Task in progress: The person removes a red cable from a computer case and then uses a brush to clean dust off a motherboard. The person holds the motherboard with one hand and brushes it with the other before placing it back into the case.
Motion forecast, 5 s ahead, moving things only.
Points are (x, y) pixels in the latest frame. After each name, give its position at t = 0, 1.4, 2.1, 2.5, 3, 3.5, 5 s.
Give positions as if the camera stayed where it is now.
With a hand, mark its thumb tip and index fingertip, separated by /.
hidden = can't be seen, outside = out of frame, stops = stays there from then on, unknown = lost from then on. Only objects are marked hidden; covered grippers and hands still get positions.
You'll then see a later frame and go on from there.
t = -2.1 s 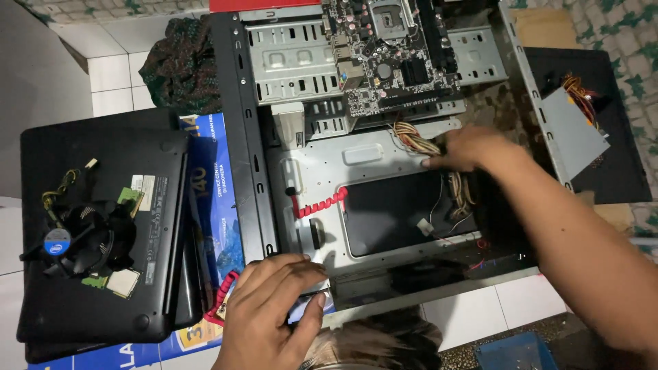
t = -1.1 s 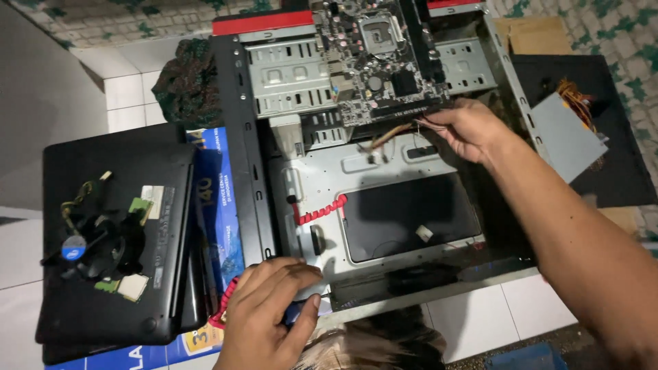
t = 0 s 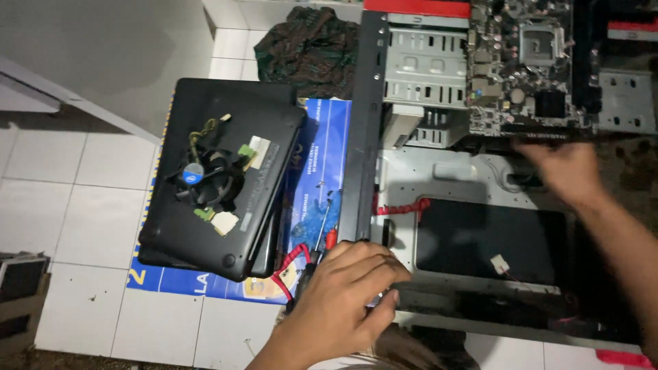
red coiled SATA cable: (403, 209) (415, 215) (500, 212) (502, 157) hidden hidden (521, 173)
bundle of multicolored case wires: (506, 159) (543, 161) (543, 161) (521, 181) (516, 154) (515, 167) (562, 155)
left hand: (394, 291)/(408, 280) (402, 280)/(411, 276) (403, 281)/(409, 276) (404, 283)/(412, 275) stops
right hand: (518, 145)/(529, 134) (437, 224)/(428, 210) (535, 209)/(524, 217) (522, 170)/(520, 176) (535, 142)/(525, 153) (515, 147)/(546, 178) (527, 199)/(521, 166)

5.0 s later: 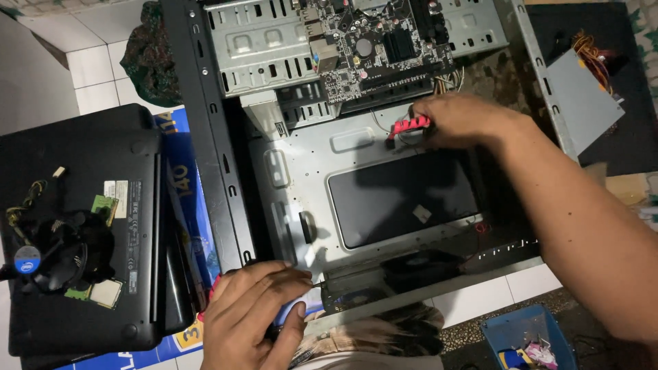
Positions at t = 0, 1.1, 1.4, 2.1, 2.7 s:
red coiled SATA cable: (411, 124) (402, 137) (401, 143) (412, 119) (382, 196)
bundle of multicolored case wires: (440, 95) (441, 94) (441, 94) (447, 87) (447, 119)
dark-handled screwdriver: (288, 306) (284, 312) (285, 314) (279, 319) (266, 333)
left hand: (302, 300)/(309, 292) (301, 304)/(311, 289) (301, 305)/(310, 293) (298, 308)/(307, 293) (299, 316)/(301, 279)
right hand: (426, 147)/(413, 115) (444, 142)/(405, 134) (435, 133)/(415, 142) (446, 103)/(449, 110) (408, 207)/(401, 213)

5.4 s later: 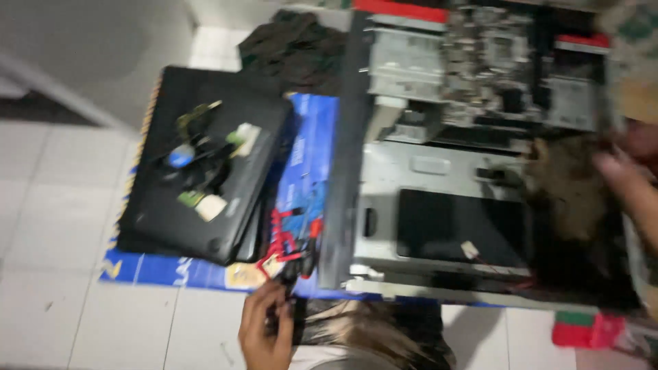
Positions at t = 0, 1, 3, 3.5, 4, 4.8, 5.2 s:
left hand: (285, 306)/(286, 293) (293, 311)/(301, 313) unknown
right hand: (599, 143)/(622, 132) (515, 77)/(562, 57) outside/(645, 241) (619, 205)/(657, 225) outside outside (638, 300)/(637, 268)

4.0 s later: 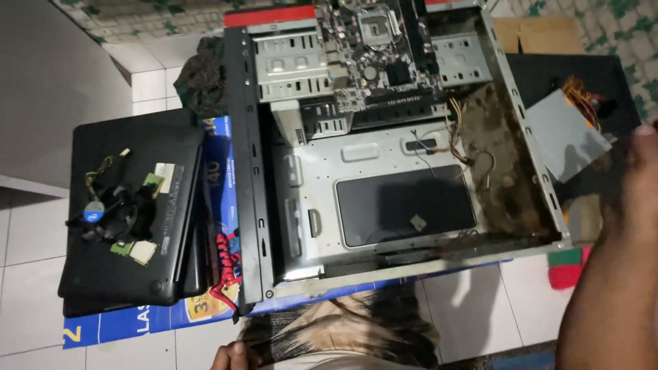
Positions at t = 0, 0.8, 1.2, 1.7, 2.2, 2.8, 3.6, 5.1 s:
black motherboard: (378, 49) (378, 49) (378, 49) (376, 51) (378, 74) (387, 26) (373, 3) outside
paintbrush with orange handle: (584, 221) (584, 221) (584, 221) (586, 223) outside outside (470, 1) (457, 18)
left hand: (241, 343)/(250, 365) (195, 266)/(162, 231) (335, 52)/(298, 58) (351, 69)/(330, 78) (342, 71)/(326, 48) (347, 67)/(331, 22) (337, 61)/(318, 6) (322, 52)/outside
right hand: (639, 127)/(627, 117) (528, 65)/(538, 38) (586, 222)/(577, 192) (541, 228)/(538, 222) outside outside (440, 26)/(442, 15) (439, 43)/(435, 45)

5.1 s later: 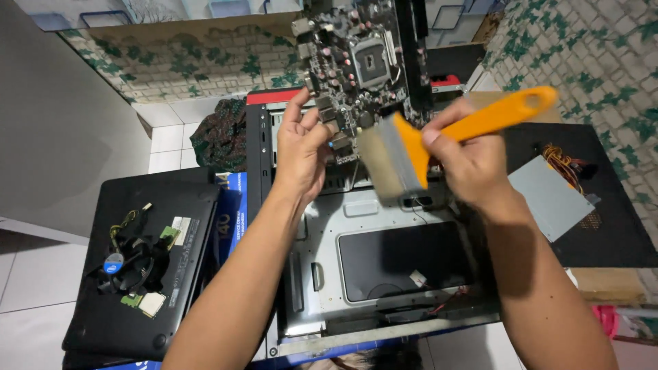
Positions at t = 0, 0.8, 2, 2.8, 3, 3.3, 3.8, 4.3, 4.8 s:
black motherboard: (365, 78) (341, 85) (350, 76) (365, 77) (371, 82) (374, 87) (379, 95) (378, 94) (367, 107)
paintbrush with orange handle: (442, 136) (341, 216) (447, 116) (531, 108) (501, 109) (484, 131) (514, 88) (420, 118) (388, 149)
left hand: (334, 131)/(315, 90) (310, 116)/(284, 84) (328, 129)/(311, 91) (328, 136)/(318, 94) (332, 137)/(326, 96) (334, 138)/(325, 100) (332, 139)/(325, 94) (331, 140)/(331, 105) (313, 138)/(315, 118)
right hand: (431, 132)/(429, 132) (337, 227)/(336, 227) (432, 124)/(437, 115) (520, 93)/(525, 107) (498, 100)/(507, 109) (480, 122)/(485, 134) (514, 84)/(522, 89) (407, 138)/(406, 128) (371, 165)/(370, 154)

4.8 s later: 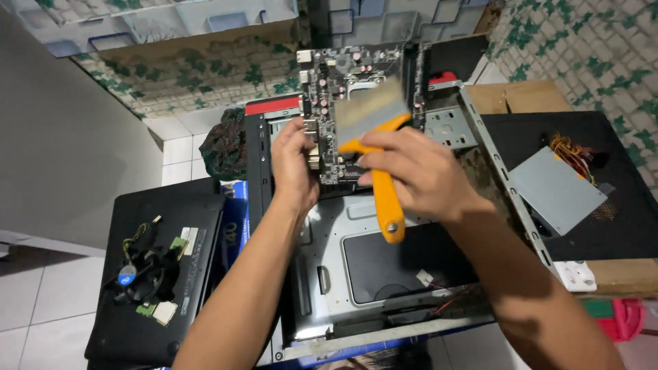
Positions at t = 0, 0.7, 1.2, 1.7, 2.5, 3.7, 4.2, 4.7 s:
black motherboard: (362, 111) (356, 115) (369, 116) (375, 120) (357, 110) (335, 96) (303, 96) (291, 101)
paintbrush with orange handle: (378, 152) (392, 173) (538, 86) (554, 62) (397, 159) (415, 176) (414, 161) (392, 167)
left hand: (310, 145)/(311, 125) (315, 117)/(310, 126) (320, 123)/(317, 123) (318, 124)/(314, 128) (313, 122)/(311, 122) (295, 121)/(294, 129) (276, 125)/(279, 132) (265, 144)/(268, 141)
right hand: (363, 169)/(361, 158) (374, 173)/(378, 167) (604, 89)/(559, 76) (575, 57)/(576, 59) (379, 160)/(384, 157) (385, 169)/(394, 172) (402, 151)/(405, 159) (379, 163)/(390, 166)

